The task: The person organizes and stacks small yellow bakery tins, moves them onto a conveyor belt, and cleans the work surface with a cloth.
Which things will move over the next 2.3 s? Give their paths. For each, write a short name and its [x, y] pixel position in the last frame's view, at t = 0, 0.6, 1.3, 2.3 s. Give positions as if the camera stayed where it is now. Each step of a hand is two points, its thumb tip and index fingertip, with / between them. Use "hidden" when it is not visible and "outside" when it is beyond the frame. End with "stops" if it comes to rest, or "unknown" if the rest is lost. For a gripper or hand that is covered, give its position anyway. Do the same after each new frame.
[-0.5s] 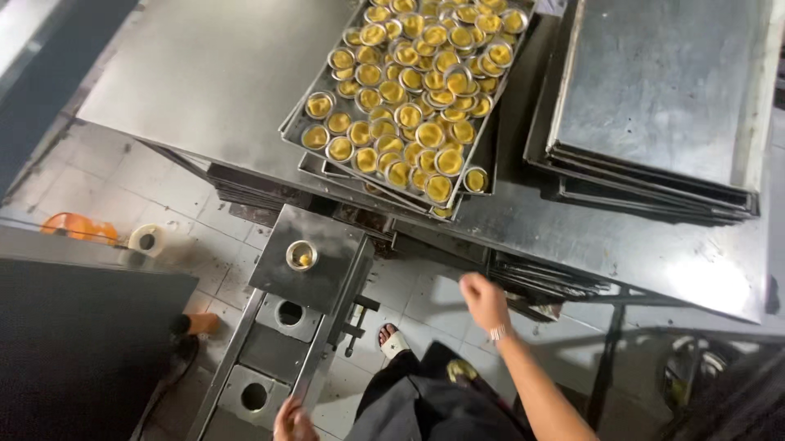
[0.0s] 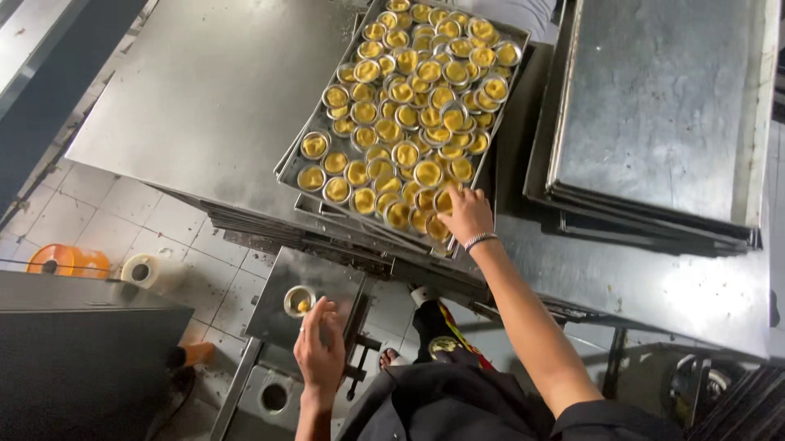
small metal tin with yellow dough: [448, 200] [431, 168] [424, 165] [407, 161]
small metal tin with yellow dough: [397, 216] [389, 207] [395, 209] [380, 184]
left hand: [329, 323]/[325, 305] [410, 218]/[400, 198] [408, 211]/[401, 208] [400, 186]/[379, 162]
right hand: [438, 221]/[449, 194] [435, 187]/[436, 157] [429, 179]/[425, 162] [415, 178]/[403, 155]

